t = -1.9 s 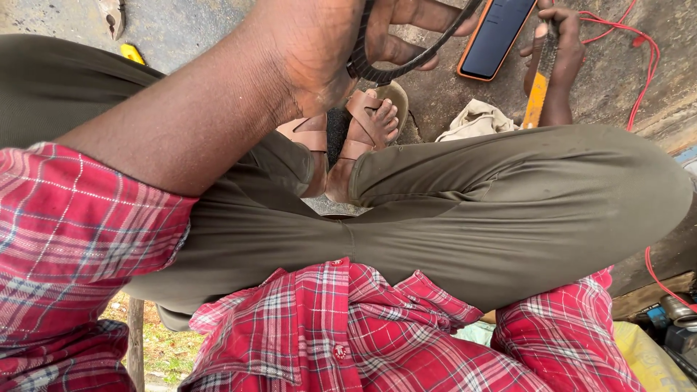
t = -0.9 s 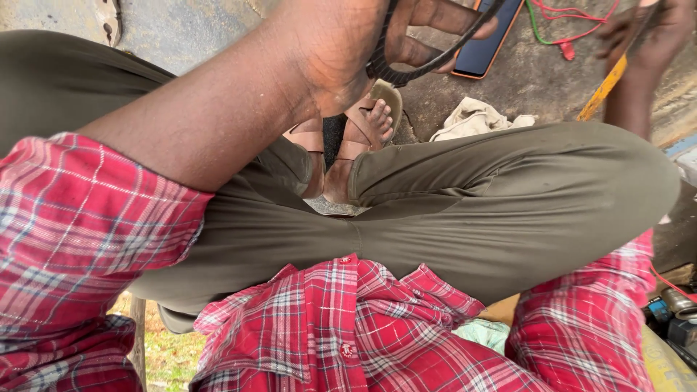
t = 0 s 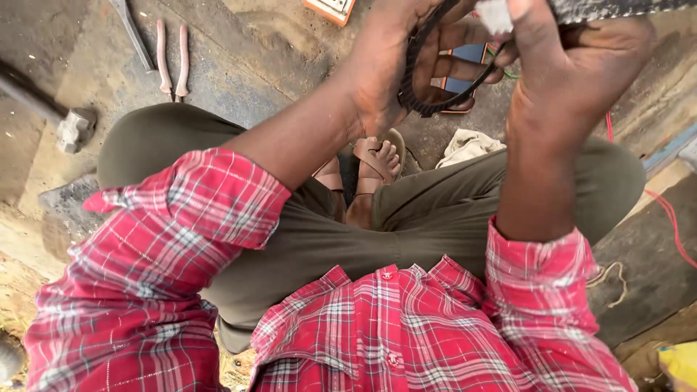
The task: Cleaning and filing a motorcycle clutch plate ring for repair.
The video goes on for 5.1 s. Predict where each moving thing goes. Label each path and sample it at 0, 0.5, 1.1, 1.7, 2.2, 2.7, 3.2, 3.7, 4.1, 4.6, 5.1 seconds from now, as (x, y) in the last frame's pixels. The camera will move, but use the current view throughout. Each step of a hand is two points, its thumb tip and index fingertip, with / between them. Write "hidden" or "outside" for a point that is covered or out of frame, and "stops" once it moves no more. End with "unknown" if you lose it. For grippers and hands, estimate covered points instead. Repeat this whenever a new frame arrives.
black clutch plate ring: (453, 54) (441, 51) (430, 48) (436, 31) (433, 28) (427, 33) (433, 33) (455, 16) (443, 25) (435, 30) (438, 34)
orange and grey hacksaw blade: (653, 4) (620, 114) (609, 99) (610, 102) (610, 86) (594, 109) (565, 128) (619, 111) (582, 108) (564, 116) (567, 118)
left hand: outside/(507, 3) outside outside outside outside outside/(426, 20) outside/(456, 1) outside/(424, 11) outside/(424, 14) outside outside/(471, 3)
right hand: outside/(526, 18) outside/(514, 8) (472, 4)/(509, 6) outside outside outside/(479, 1) outside outside outside outside outside

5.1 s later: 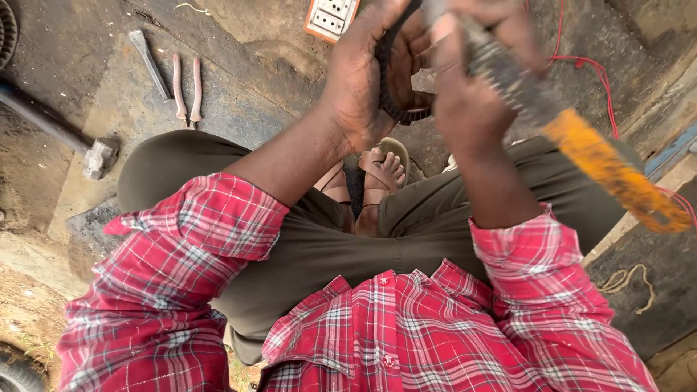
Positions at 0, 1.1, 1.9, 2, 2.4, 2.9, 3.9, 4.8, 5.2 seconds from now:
black clutch plate ring: (414, 60) (418, 61) (414, 66) (410, 65) (403, 56) (401, 52) (408, 55) stops
orange and grey hacksaw blade: (553, 122) (593, 103) (581, 111) (568, 111) (549, 126) (542, 105) (549, 103) (579, 91) (568, 95)
left hand: outside/(441, 28) outside/(440, 40) (387, 6)/(429, 37) outside/(430, 27) outside/(400, 34) (371, 21)/outside (400, 60)/outside (379, 20)/outside outside
right hand: (452, 19)/(464, 21) (455, 27)/(460, 21) (452, 30)/(455, 20) (452, 31)/(456, 20) (442, 16)/(456, 26) (446, 11)/(453, 23) (445, 17)/(451, 14) (465, 5)/(471, 11) (435, 22)/(450, 23)

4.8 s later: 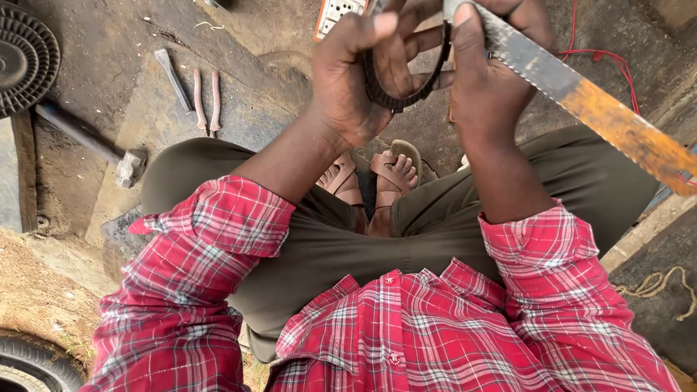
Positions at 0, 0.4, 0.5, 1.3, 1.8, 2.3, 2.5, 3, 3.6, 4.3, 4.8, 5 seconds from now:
black clutch plate ring: (407, 50) (410, 55) (400, 54) (400, 67) (440, 54) (402, 52) (385, 32) (387, 38) (387, 36) (382, 42) stops
orange and grey hacksaw blade: (573, 91) (561, 95) (522, 131) (504, 148) (544, 84) (556, 66) (543, 41) stops
left hand: (377, 23)/outside outside outside outside/(432, 22) (438, 20)/(421, 38) (399, 4)/(410, 14) outside outside/(397, 12) outside/(397, 12) (379, 6)/(393, 16) stops
right hand: (466, 4)/(473, 10) (435, 23)/(451, 23) (422, 27)/(436, 19) (407, 37)/(410, 22) unknown

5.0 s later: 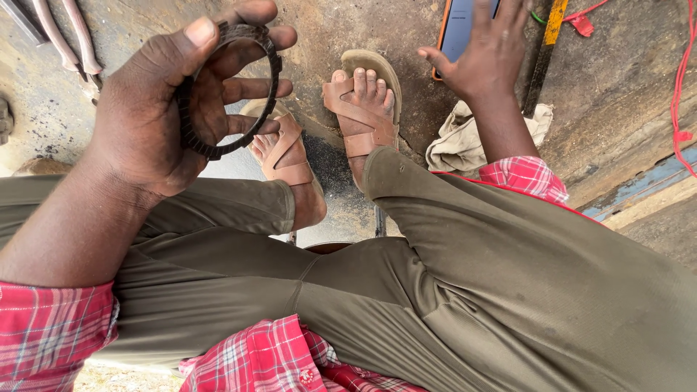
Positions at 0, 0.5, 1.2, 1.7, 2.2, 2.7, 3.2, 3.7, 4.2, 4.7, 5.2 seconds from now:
left hand: (193, 33)/(263, 9) (182, 35)/(260, 9) (179, 35)/(258, 14) (185, 38)/(257, 16) (198, 29)/(262, 16) (145, 49)/(261, 17) (124, 47)/(245, 11) (128, 44)/(255, 30) (117, 50)/(242, 15) (121, 57)/(239, 27) (116, 60)/(236, 27)
right hand: (432, 58)/outside (458, 75)/(517, 20) (441, 84)/(473, 41) (474, 45)/outside (448, 77)/(475, 35) (458, 72)/(501, 32) (458, 54)/outside (448, 68)/(494, 7) (452, 61)/outside (446, 65)/(495, 1) (445, 67)/(501, 1)

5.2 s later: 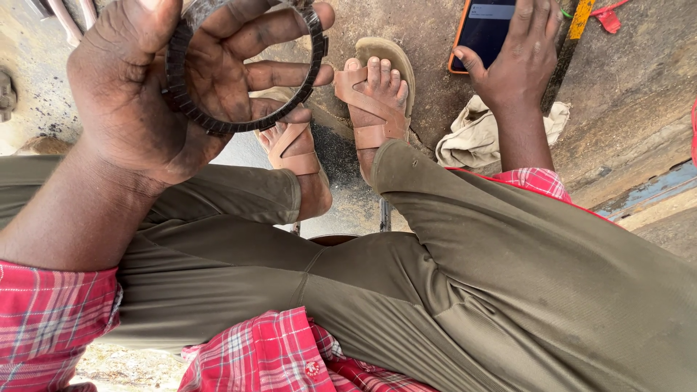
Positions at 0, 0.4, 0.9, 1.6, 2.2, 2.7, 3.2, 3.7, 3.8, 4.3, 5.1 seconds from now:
black clutch plate ring: (246, 59) (241, 59) (243, 60) (252, 57) (248, 55) (265, 58) (414, 105) (447, 91) (448, 97) (463, 77) (460, 94)
orange and grey hacksaw blade: (574, 39) (574, 39) (574, 39) (574, 39) (574, 39) (578, 53) (600, 50) (696, 34) outside (693, 13) outside
left hand: (141, 20)/outside (138, 21)/(261, 0) (136, 23)/outside (157, 17)/outside (144, 17)/outside (165, 4)/outside (390, 52)/(451, 25) (443, 54)/(486, 28) (447, 66)/(480, 17) (473, 57)/(486, 11) (460, 41)/(493, 44)
right hand: (465, 60)/outside (469, 58)/outside (467, 60)/outside (461, 61)/outside (542, 71)/(606, 32) (546, 97)/(574, 80) (672, 83)/(680, 60) (564, 52)/(548, 41) (514, 55)/(540, 19) (507, 27)/(514, 28) (530, 10)/(522, 21)

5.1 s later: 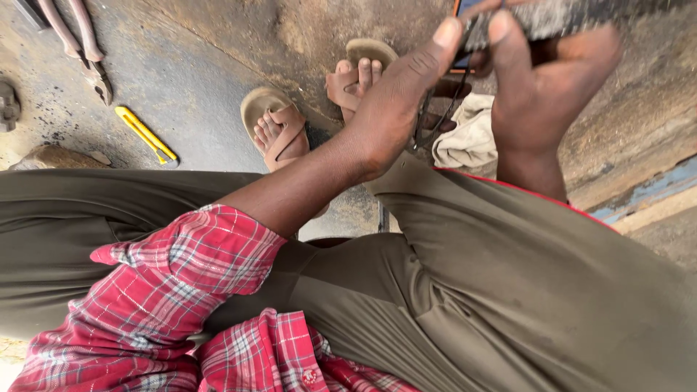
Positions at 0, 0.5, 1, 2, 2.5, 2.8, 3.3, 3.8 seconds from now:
black clutch plate ring: (442, 93) (444, 93) (448, 82) (420, 50) (403, 43) (402, 41) (400, 39) (399, 33)
orange and grey hacksaw blade: (643, 7) (656, 18) (617, 16) (660, 11) (592, 11) (514, 6) (543, 4) (529, 4)
left hand: (434, 41)/(474, 41) (443, 47)/(465, 36) (444, 43)/(464, 29) (396, 31)/outside outside outside outside outside
right hand: (498, 6)/(494, 18) (485, 31)/(477, 37) (487, 32)/(487, 33) (631, 8)/(627, 16) (538, 11)/(532, 5) (504, 19)/(510, 8) (527, 15)/(527, 11) (512, 17)/(509, 16)

